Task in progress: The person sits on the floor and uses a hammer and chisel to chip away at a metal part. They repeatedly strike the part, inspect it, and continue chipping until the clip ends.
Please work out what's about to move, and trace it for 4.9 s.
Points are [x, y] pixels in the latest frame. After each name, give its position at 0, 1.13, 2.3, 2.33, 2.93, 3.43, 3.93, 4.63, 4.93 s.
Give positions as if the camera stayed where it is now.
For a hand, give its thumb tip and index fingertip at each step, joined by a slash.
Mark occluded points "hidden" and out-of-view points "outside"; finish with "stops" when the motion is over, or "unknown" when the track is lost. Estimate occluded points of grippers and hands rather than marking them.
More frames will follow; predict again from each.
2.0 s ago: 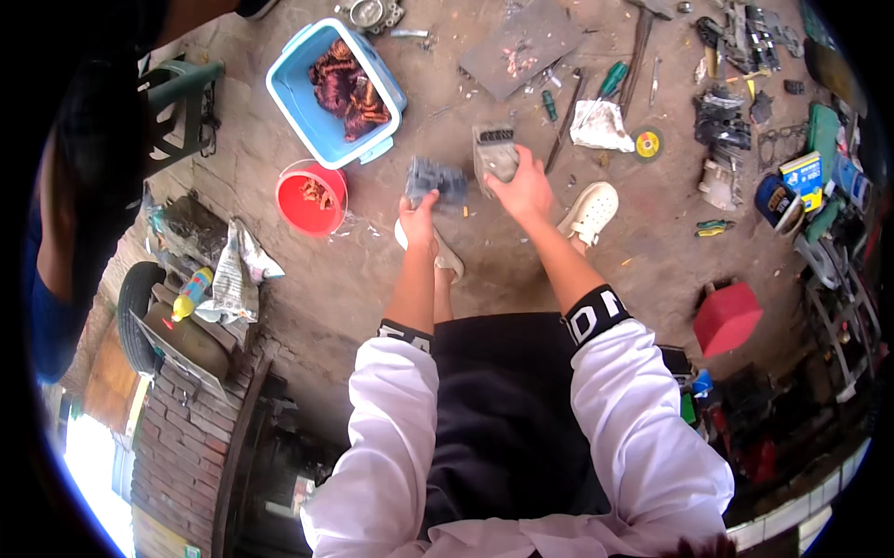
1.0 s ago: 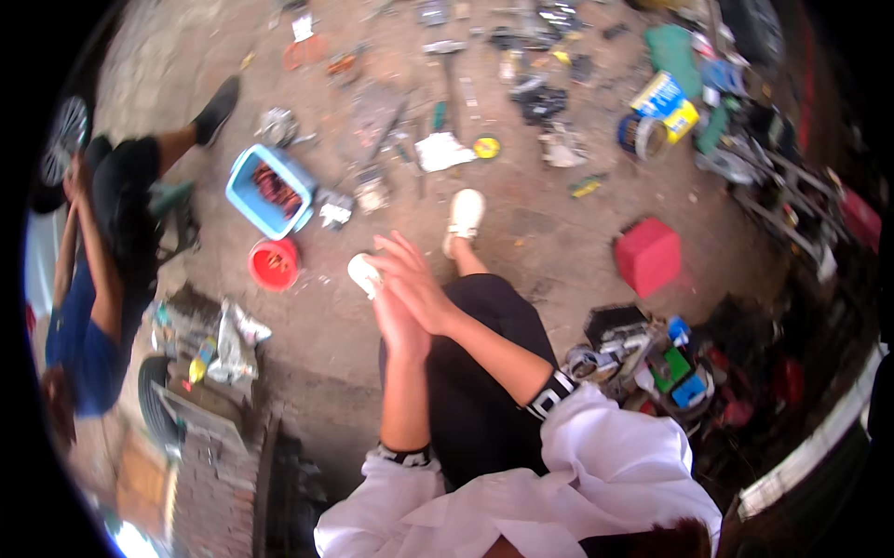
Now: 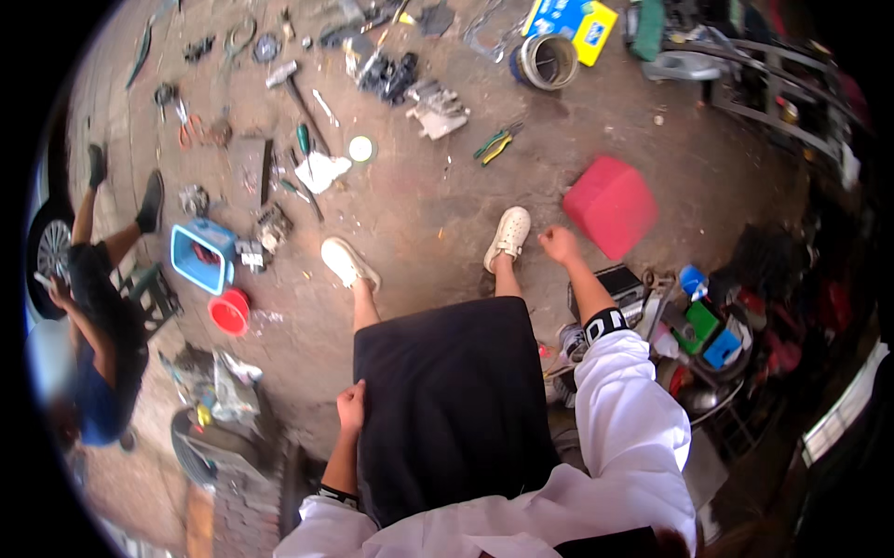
red stool: [610, 206] [602, 201] [535, 210] [519, 213] [382, 243] stops
left hand: [360, 381]/[361, 400] [438, 312]/[439, 316] [481, 229]/[477, 225] [460, 243]/[459, 238] [387, 338]/[379, 328] [331, 410]/[343, 415] [329, 346]/[343, 337] [414, 330]/[427, 331] [354, 303]/[361, 303]
right hand: [541, 235]/[549, 234] [580, 179]/[579, 172] [597, 205]/[581, 203] [581, 205]/[565, 203] [454, 260]/[460, 250] [505, 346]/[526, 348] [286, 369]/[296, 387] [329, 305]/[327, 290] [362, 278]/[352, 259]

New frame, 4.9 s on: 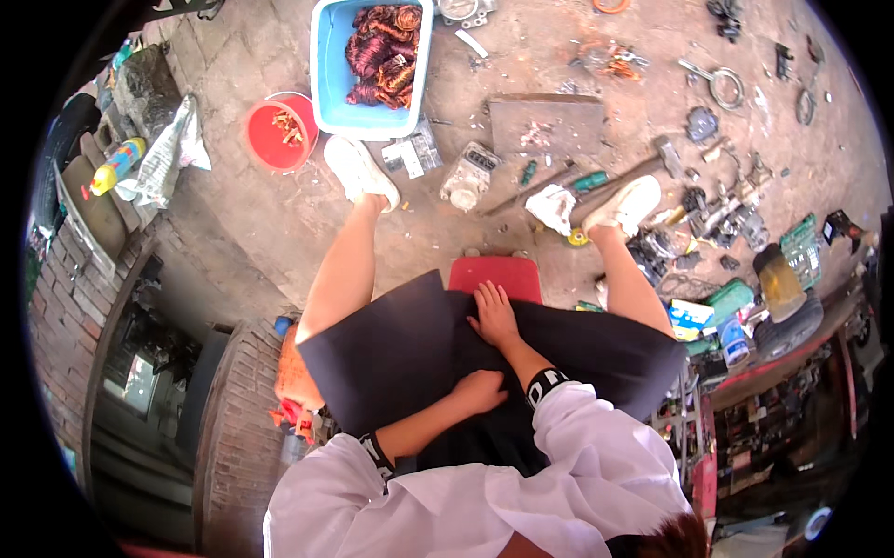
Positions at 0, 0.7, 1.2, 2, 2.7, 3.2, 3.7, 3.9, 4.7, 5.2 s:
dusty beige metal pump module: [469, 176] [469, 176] [469, 176] [469, 175] [468, 164] [516, 203] [536, 296] [530, 348] [515, 347] [542, 323]
left hand: [503, 394]/[496, 385] [540, 304]/[530, 289] [509, 221]/[503, 213] [481, 182]/[446, 167] [476, 168]/[439, 150] [496, 193]/[500, 173] [502, 302]/[494, 222] [515, 353]/[509, 311] [486, 329]/[506, 343] [498, 299]/[525, 318]
right hand: [471, 315]/[477, 288] [502, 278]/[501, 260] [515, 219]/[523, 211] [510, 207]/[513, 205] [512, 191]/[513, 192] [541, 206]/[533, 183] [541, 311]/[557, 254] [538, 336]/[554, 283] [577, 311]/[532, 272] [552, 307]/[558, 257]

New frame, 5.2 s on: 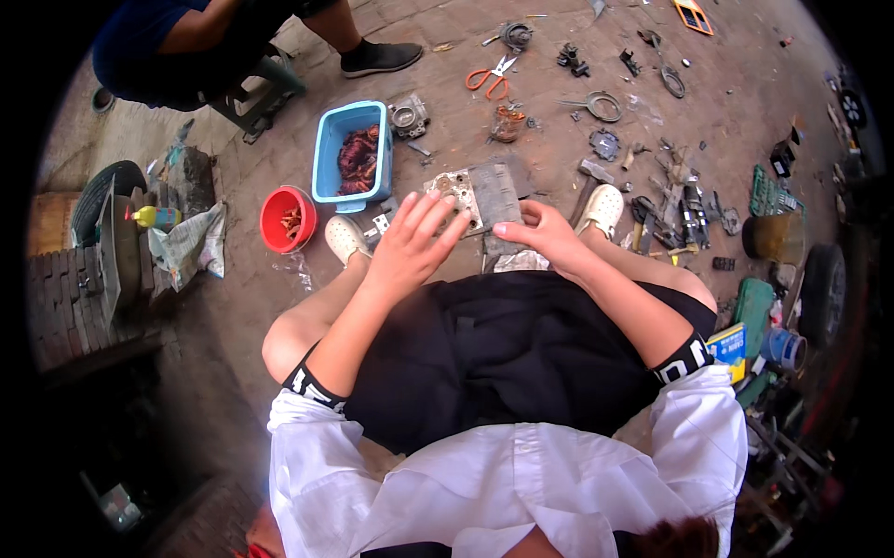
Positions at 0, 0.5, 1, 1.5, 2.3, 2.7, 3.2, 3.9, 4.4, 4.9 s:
dusty beige metal pump module: [478, 204] [483, 201] [441, 248] [450, 247] [450, 247] [450, 247] [453, 245] [453, 257] [449, 233] [445, 260]
large green-handled screwdriver (chisel): [537, 230] [537, 230] [537, 230] [537, 230] [537, 230] [537, 230] [540, 229] [472, 239] [467, 226] [473, 262]
left hand: [447, 240]/[464, 214] [390, 187]/[381, 177] [353, 208]/[337, 183] [406, 206]/[377, 178] [495, 259]/[518, 257] [469, 298]/[483, 304] [432, 246]/[448, 269] [450, 264]/[458, 266] [454, 249]/[447, 240] [437, 275]/[437, 279]
right hand: [500, 229]/[501, 215] [501, 220]/[517, 217] [455, 255]/[472, 253] [494, 250]/[499, 245] [526, 253]/[519, 256] [533, 253]/[541, 254] [539, 231]/[560, 233] [474, 258]/[485, 236] [477, 254]/[477, 213] [475, 273]/[484, 262]

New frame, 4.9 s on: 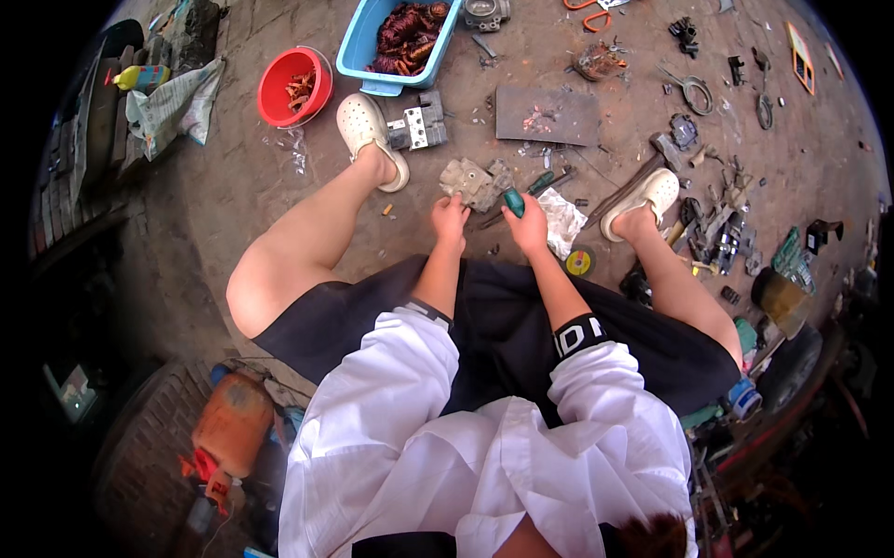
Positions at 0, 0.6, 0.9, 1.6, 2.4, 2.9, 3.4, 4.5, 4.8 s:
large green-handled screwdriver (chisel): [514, 202] [558, 203] [534, 199] [536, 200] [517, 203] [491, 176] [482, 182] [496, 184] [478, 211]
wooden-handled hammer: [637, 177] [637, 177] [637, 177] [637, 177] [637, 177] [637, 177] [626, 205] [656, 196] [649, 211]
left hand: [457, 193]/[455, 196] [468, 192]/[474, 198] [463, 194]/[467, 198] [457, 194]/[461, 198] [520, 190]/[514, 178] [492, 165]/[486, 170] [481, 176]/[477, 175] [494, 172]/[487, 172] [480, 192]/[476, 188]
right hand: [504, 207]/[517, 198] [539, 193]/[556, 194] [516, 200]/[534, 190] [516, 195]/[530, 195] [497, 192]/[504, 182] [581, 205]/[593, 208] [582, 215]/[592, 221] [646, 166]/[637, 166] [632, 174]/[625, 180]

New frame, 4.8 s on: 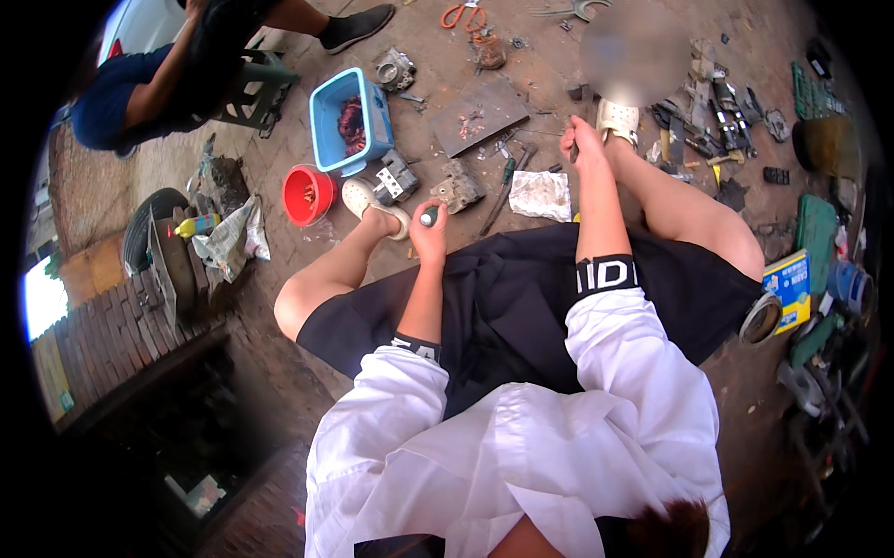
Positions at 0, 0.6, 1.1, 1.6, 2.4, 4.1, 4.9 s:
dusty beige metal pump module: [457, 187] [457, 187] [457, 187] [457, 187] [457, 187] [442, 184] [428, 161]
large green-handled screwdriver (chisel): [429, 216] [437, 204] [441, 196] [442, 183] [459, 210] [405, 218] [409, 227]
wooden-handled hammer: [577, 133] [592, 121] [590, 119] [592, 116] [574, 125] [529, 128] [529, 128]
left hand: [443, 204]/[440, 203] [451, 196]/[447, 195] [457, 190]/[452, 190] [457, 176]/[453, 179] [472, 207]/[465, 201] [409, 204]/[407, 205] [411, 209]/[413, 214]
right hand: [570, 115]/[567, 124] [598, 121]/[597, 127] [596, 121]/[600, 125] [585, 113]/[587, 111] [582, 124]/[579, 123] [446, 182]/[476, 167] [446, 192]/[448, 196]

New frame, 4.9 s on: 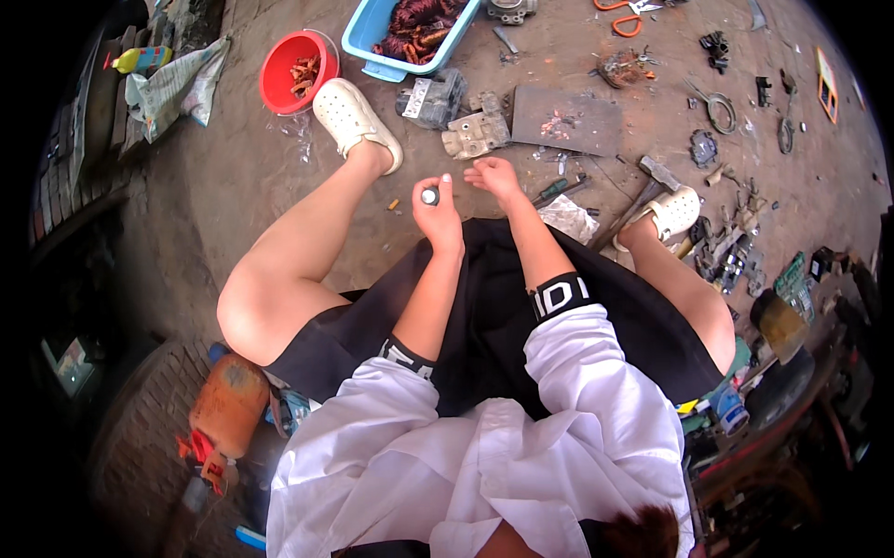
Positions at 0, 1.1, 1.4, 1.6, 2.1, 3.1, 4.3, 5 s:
large green-handled screwdriver (chisel): [430, 195] [468, 123] [489, 124] [488, 133] [488, 131] [521, 170] [527, 175] [521, 152]
wooden-handled hammer: [637, 204] [666, 214] [662, 213] [653, 221] [663, 273] [671, 409] [704, 439] [659, 328]
left hand: [446, 176]/[443, 183] [494, 113]/[484, 120] [507, 121]/[494, 121] [509, 128]/[499, 128] [502, 136]/[491, 130] [523, 180]/[527, 162] [526, 176]/[528, 164] [532, 149]/[519, 147]
right hand: [474, 160]/[470, 163] [605, 227]/[619, 237] [603, 223]/[612, 233] [620, 192]/[612, 197] [656, 185]/[654, 199] [696, 239]/[685, 255] [687, 241]/[692, 254] [617, 236]/[628, 247]

